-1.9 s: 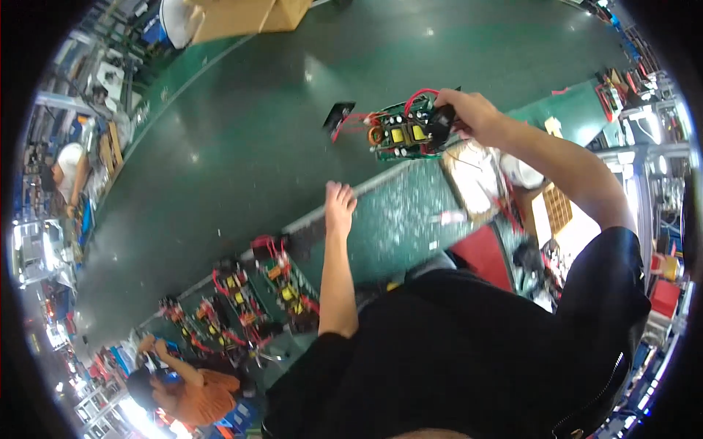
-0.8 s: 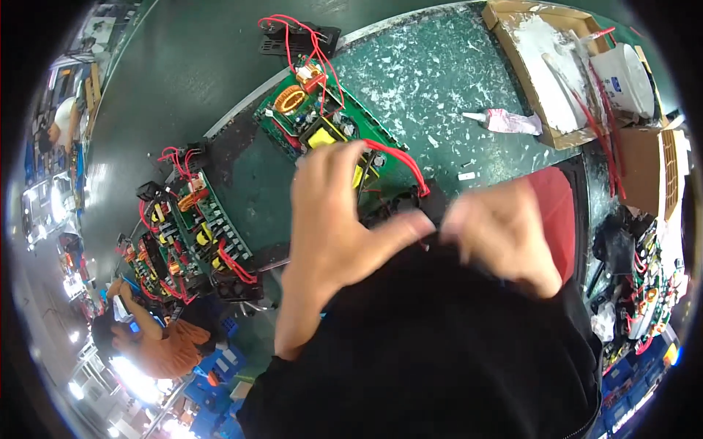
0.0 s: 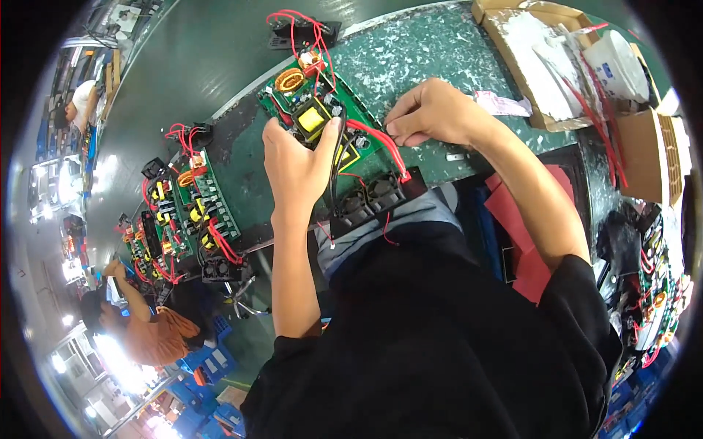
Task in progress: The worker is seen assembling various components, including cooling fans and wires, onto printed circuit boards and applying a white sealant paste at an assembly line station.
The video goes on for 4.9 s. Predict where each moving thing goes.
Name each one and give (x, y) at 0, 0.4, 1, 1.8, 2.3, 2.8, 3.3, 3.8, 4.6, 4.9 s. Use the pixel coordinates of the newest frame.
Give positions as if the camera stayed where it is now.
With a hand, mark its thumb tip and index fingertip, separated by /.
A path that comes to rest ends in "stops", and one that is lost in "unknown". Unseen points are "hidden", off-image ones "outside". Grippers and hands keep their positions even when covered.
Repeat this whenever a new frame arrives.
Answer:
green circuit board with yellow transformers: (322, 130) (326, 112) (324, 112) (318, 110) (316, 109) (316, 108) (315, 107) (314, 107) (319, 113) (318, 117)
red-handled brush: (582, 104) (582, 104) (582, 104) (582, 104) (582, 104) (582, 104) (582, 104) (582, 104) (582, 104) (596, 106)
left hand: (339, 121)/(288, 119) (351, 124)/(291, 101) (384, 156)/(316, 103) (387, 158)/(320, 105) (387, 158)/(319, 105) (389, 159)/(319, 105) (390, 159)/(319, 107) (389, 157)/(320, 104) (367, 164)/(311, 108) (370, 156)/(314, 107)
right hand: (391, 129)/(390, 128) (386, 127)/(391, 127) (376, 113)/(379, 111) (368, 97)/(374, 100) (357, 90)/(367, 92) (354, 78)/(359, 79) (358, 83)/(362, 84) (360, 92)/(362, 86) (608, 155)/(604, 147) (606, 112)/(602, 108)

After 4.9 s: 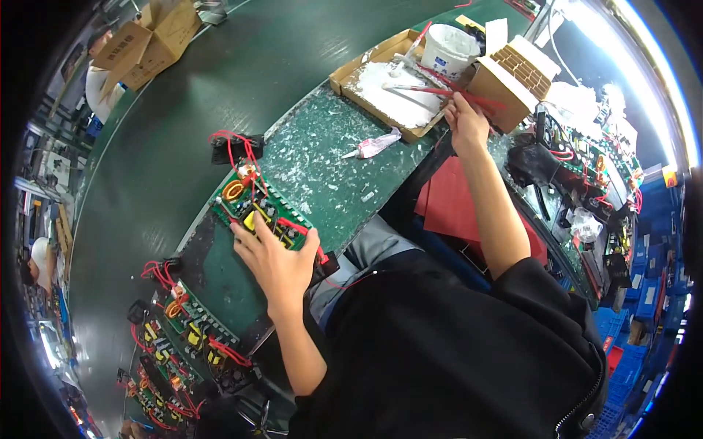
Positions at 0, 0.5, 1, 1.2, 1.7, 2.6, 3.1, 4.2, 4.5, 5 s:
red-handled brush: (450, 94) (452, 87) (351, 177) (348, 179) (350, 182) (355, 187) (355, 187) (358, 187) (366, 189) (366, 192)
left hand: (311, 233)/(255, 214) (285, 224)/(233, 227) (286, 228)/(241, 219) stops
right hand: (459, 93)/(457, 92) (445, 81)/(446, 79) (352, 166)/(353, 162) (347, 170)/(348, 165) (346, 177)/(349, 166) (355, 178)/(357, 172) (352, 180)/(355, 167) (364, 175)/(366, 167) (376, 175)/(374, 170) (370, 181)/(370, 174)

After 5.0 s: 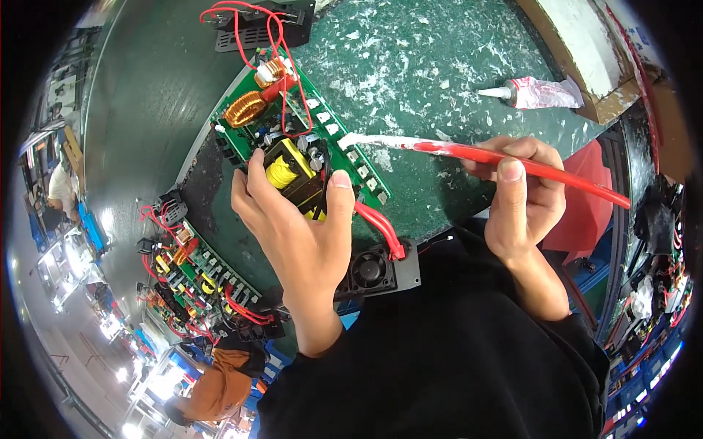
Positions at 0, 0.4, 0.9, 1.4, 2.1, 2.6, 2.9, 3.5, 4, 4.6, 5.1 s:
green circuit board with yellow transformers: hidden hidden (295, 162) (295, 162) (299, 164) (300, 162) (299, 163) (299, 164) (296, 162) (296, 162) (327, 160)
black dual cooling fan panel with wires: (370, 270) (370, 270) (370, 270) (370, 270) (370, 270) (370, 270) (370, 270) (370, 270) (370, 270) (406, 211) (487, 130)
red-handled brush: (490, 157) (490, 163) (495, 168) (505, 176) (503, 191) (503, 198) (513, 207) (507, 233) (585, 129) outside outside
right hand: (514, 163)/(516, 143) (511, 169)/(516, 148) (518, 174)/(520, 155) (542, 182)/(543, 162) (534, 196)/(535, 176) (533, 204)/(535, 185) (545, 220)/(554, 201) (523, 252)/(541, 231) (605, 153)/(607, 133) (422, 305)/(458, 163) (491, 180)/(457, 133)

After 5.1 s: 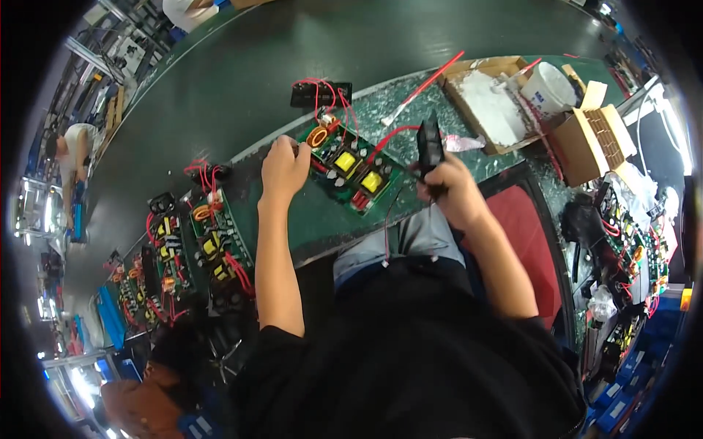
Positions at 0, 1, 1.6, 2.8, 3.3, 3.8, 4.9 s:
green circuit board with yellow transformers: (349, 166) (362, 180) (362, 180) (363, 182) (366, 183) (364, 183) (353, 189)
black dual cooling fan panel with wires: (431, 154) (431, 139) stops
left hand: (303, 140)/(296, 148) (428, 206)/(441, 205) (428, 212)/(420, 194) (363, 187)/(361, 187) (365, 190)/(364, 188) (364, 193)/(364, 189) (435, 226)/(435, 216)
right hand: (432, 173)/(417, 160) (461, 196)/(470, 174) (432, 218)/(426, 214) (424, 176)/(424, 170) (426, 178)/(422, 172) (444, 190)/(439, 180) (446, 217)/(441, 211)

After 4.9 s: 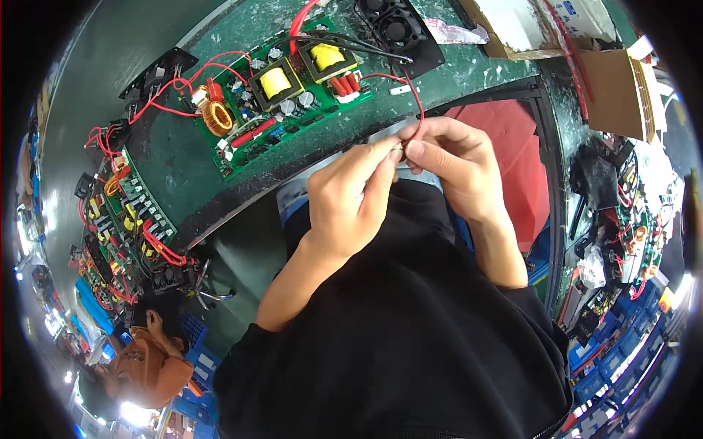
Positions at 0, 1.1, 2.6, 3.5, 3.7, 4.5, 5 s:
left hand: (399, 157)/(398, 142) (376, 92)/(365, 80) (343, 29)/(323, 36) (339, 34)/(319, 40) stops
right hand: (416, 144)/(408, 132) (405, 95)/(411, 94) (388, 87)/(375, 75) (387, 80)/(388, 69) (387, 81)/(386, 68) (398, 86)/(378, 76) (401, 86)/(378, 76)

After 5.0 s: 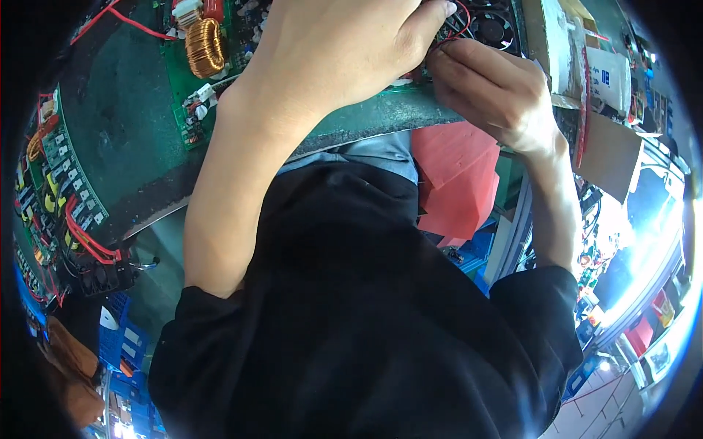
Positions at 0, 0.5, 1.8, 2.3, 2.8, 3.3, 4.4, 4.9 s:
black dual cooling fan panel with wires: (490, 24) (490, 24) (490, 24) (490, 24) (498, 14) outside hidden hidden
white and pink sealant tube: hidden hidden (553, 64) (551, 153) (539, 161) (476, 106) (471, 116) (467, 115)
left hand: (442, 0)/outside outside (519, 138)/(508, 125) (553, 137)/(540, 127) (466, 70)/(495, 36) (544, 2)/outside (555, 21)/outside (546, 8)/outside
right hand: (448, 81)/(438, 64) (447, 72)/(444, 59) (537, 85)/(547, 73) (544, 174)/(530, 126) (533, 143)/(524, 130) (443, 84)/(464, 75) (436, 92)/(463, 81) (436, 90)/(463, 83)

